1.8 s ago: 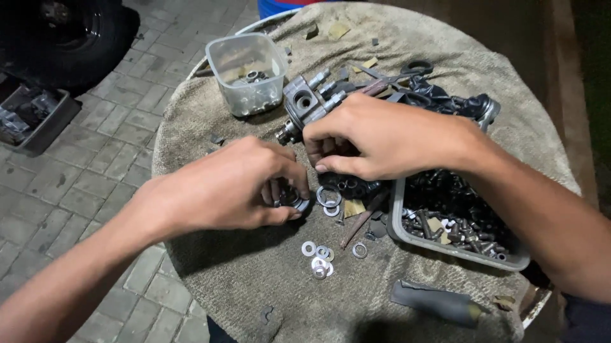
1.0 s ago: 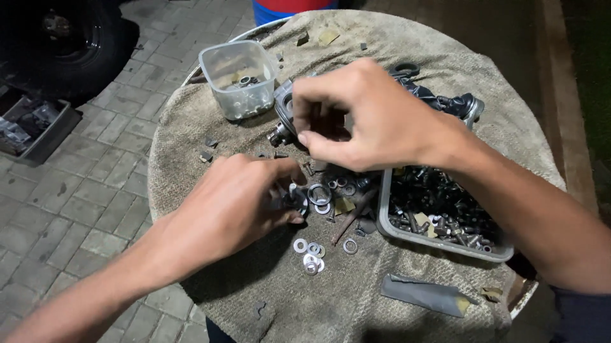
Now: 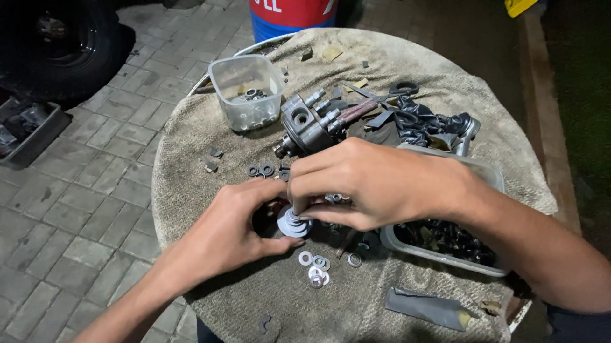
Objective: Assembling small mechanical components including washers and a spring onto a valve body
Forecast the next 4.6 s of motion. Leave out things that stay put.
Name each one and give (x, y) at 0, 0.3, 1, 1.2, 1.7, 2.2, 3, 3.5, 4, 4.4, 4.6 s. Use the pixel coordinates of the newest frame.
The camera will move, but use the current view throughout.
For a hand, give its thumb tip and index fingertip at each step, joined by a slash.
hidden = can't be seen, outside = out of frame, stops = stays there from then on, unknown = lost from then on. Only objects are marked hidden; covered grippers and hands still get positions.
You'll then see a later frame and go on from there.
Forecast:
metal valve stem with disc base: (294, 222) (294, 221) (293, 218) (293, 223) (297, 224) (301, 226) (300, 230) (300, 237) (298, 242) (298, 241) (296, 235)
left hand: (302, 241)/(297, 213) (310, 242)/(302, 209) (304, 233)/(295, 210) (303, 236)/(296, 214) (306, 237)/(300, 220) (307, 229)/(294, 214) (301, 223)/(296, 208) (302, 230)/(296, 217) (302, 233)/(298, 219) (304, 233)/(300, 216) (303, 254)/(303, 206)
right hand: (304, 220)/(300, 212) (305, 224)/(297, 214) (302, 222)/(296, 214) (306, 221)/(296, 214) (306, 226)/(300, 214) (307, 225)/(303, 218) (304, 227)/(298, 219) (303, 230)/(301, 223) (304, 232)/(295, 229) (304, 231)/(302, 225) (307, 225)/(303, 224)

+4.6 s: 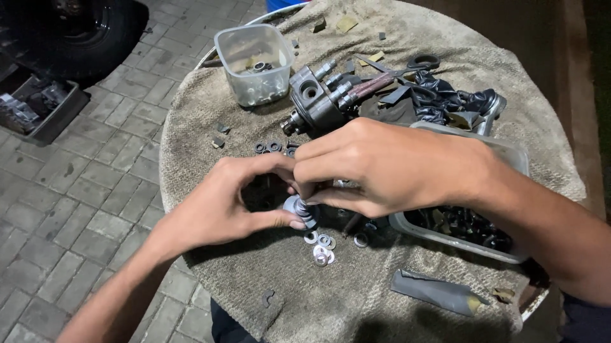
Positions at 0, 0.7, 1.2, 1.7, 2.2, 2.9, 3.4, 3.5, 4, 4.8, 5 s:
metal valve stem with disc base: (301, 212) (289, 183) (269, 162) (285, 166) (305, 180) (317, 192) (291, 184) (288, 181) (290, 180) (300, 176) (310, 191)
left hand: (307, 231)/(308, 183) (297, 199)/(295, 171) (274, 174)/(274, 152) (293, 178)/(300, 167) (305, 215)/(303, 178) (307, 234)/(312, 198) (283, 211)/(293, 197) (277, 210)/(292, 188) (284, 201)/(304, 195) (298, 227)/(311, 179) (300, 234)/(298, 183)
right hand: (312, 202)/(307, 201) (304, 163)/(304, 160) (298, 140)/(303, 133) (331, 170)/(337, 168) (356, 200)/(355, 197) (360, 192)/(373, 188) (348, 187)/(357, 184) (347, 187)/(356, 186) (344, 193)/(353, 191) (351, 179)/(355, 177) (348, 178)/(349, 177)

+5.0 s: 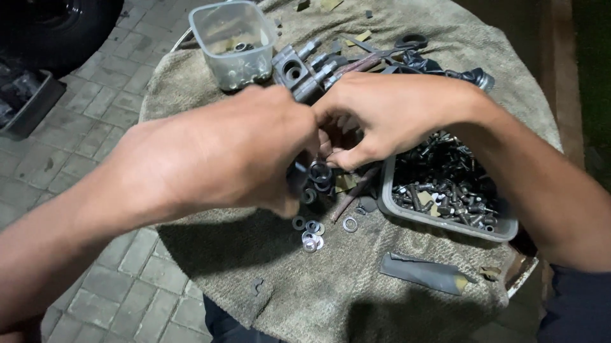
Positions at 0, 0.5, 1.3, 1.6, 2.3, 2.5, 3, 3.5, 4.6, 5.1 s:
metal valve stem with disc base: (297, 175) (293, 168) (288, 155) (272, 147) (283, 178) (284, 182) (283, 179) stops
left hand: (287, 220)/(284, 167) (286, 214)/(283, 184) (291, 187)/(309, 146) (282, 168)/(295, 144) (283, 181)/(295, 170) (281, 215)/(290, 170) (291, 204)/(291, 167) (290, 207)/(291, 165) (296, 200)/(291, 170) (297, 193)/(288, 168)
right hand: (336, 161)/(336, 160) (330, 165)/(314, 160) (319, 195)/(323, 176) (300, 147)/(311, 152) (282, 161)/(281, 146) (283, 174)/(277, 156) (288, 173)/(280, 160) (285, 174)/(278, 160) (291, 176)/(282, 162) (294, 173)/(287, 162)

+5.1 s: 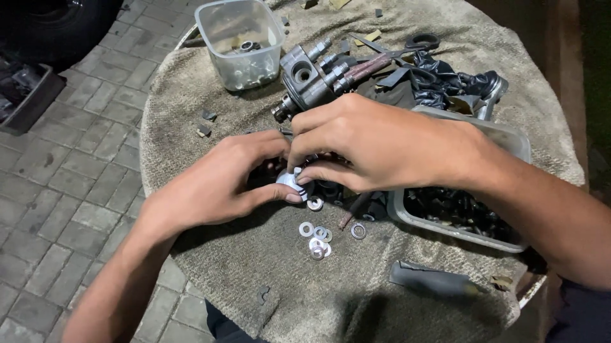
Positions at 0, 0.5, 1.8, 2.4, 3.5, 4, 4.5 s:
large thin metal ring: hidden hidden (324, 175) (303, 153) (291, 185) stops
left hand: (304, 201)/(295, 174) (301, 200)/(300, 169) (282, 175)/(285, 156) (276, 168)/(281, 154) (266, 164)/(276, 152) stops
right hand: (302, 181)/(295, 168) (304, 182)/(294, 165) (334, 190)/(318, 146) (316, 173)/(302, 132) (302, 204)/(287, 168) (302, 204)/(291, 165) (302, 200)/(290, 157)

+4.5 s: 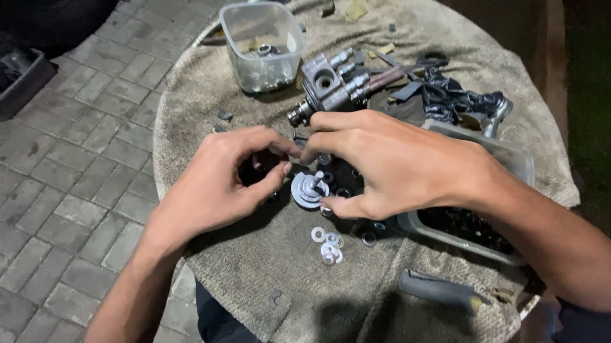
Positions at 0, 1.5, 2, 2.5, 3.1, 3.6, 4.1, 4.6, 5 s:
metal valve stem with disc base: (309, 189) (309, 189) (310, 188) (315, 189) (315, 189) (319, 190) (321, 197) stops
large thin metal ring: (311, 190) (313, 187) (329, 143) (343, 148) (346, 160) (345, 165) (344, 168) (328, 178) (329, 197)
wide silver spring seat washer: (312, 187) (312, 187) (314, 186) (316, 187) (314, 186) (316, 184) (324, 172) (308, 160) (322, 172)
left hand: (290, 168)/(300, 159) (276, 181)/(286, 167) (310, 219)/(316, 153) (317, 205)/(325, 159) (312, 204)/(304, 171) (314, 196)/(289, 167) (322, 187)/(286, 155) (307, 178)/(254, 141) (320, 188)/(280, 160)
right hand: (322, 204)/(310, 161) (319, 201)/(310, 168) (342, 158)/(327, 130) (346, 166)/(346, 140) (348, 177)/(351, 149) (347, 182)/(344, 139) (345, 186)/(347, 155) (334, 196)/(317, 156) (347, 181)/(325, 144)

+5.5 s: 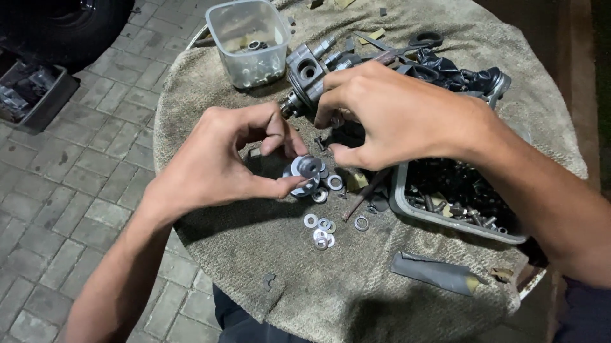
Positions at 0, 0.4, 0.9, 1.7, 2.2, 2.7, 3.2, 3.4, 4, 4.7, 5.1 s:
dark gray washer: (309, 167) (329, 202) stops
flat silver washer: (334, 182) (334, 182) (331, 182) (330, 181) (330, 181) (330, 181) (330, 182) (330, 182) (335, 185) (314, 159) (301, 158)
left hand: (299, 181)/(260, 158) (300, 194)/(271, 172) (303, 201)/(290, 168) (294, 189)/(311, 155) (305, 197)/(313, 149) (309, 196)/(319, 146) (306, 187)/(299, 146) (304, 185)/(295, 144) (299, 180)/(289, 145) (298, 189)/(290, 146) (299, 182)/(286, 140)
right hand: (332, 149)/(325, 127) (332, 161)/(328, 146) (334, 189)/(334, 167) (347, 151)/(344, 151) (358, 163)/(357, 169) (362, 178)/(352, 180) (337, 178)/(329, 176) (337, 186)/(328, 171) (354, 180)/(340, 178) (330, 166)/(320, 157) (312, 166)/(302, 152)

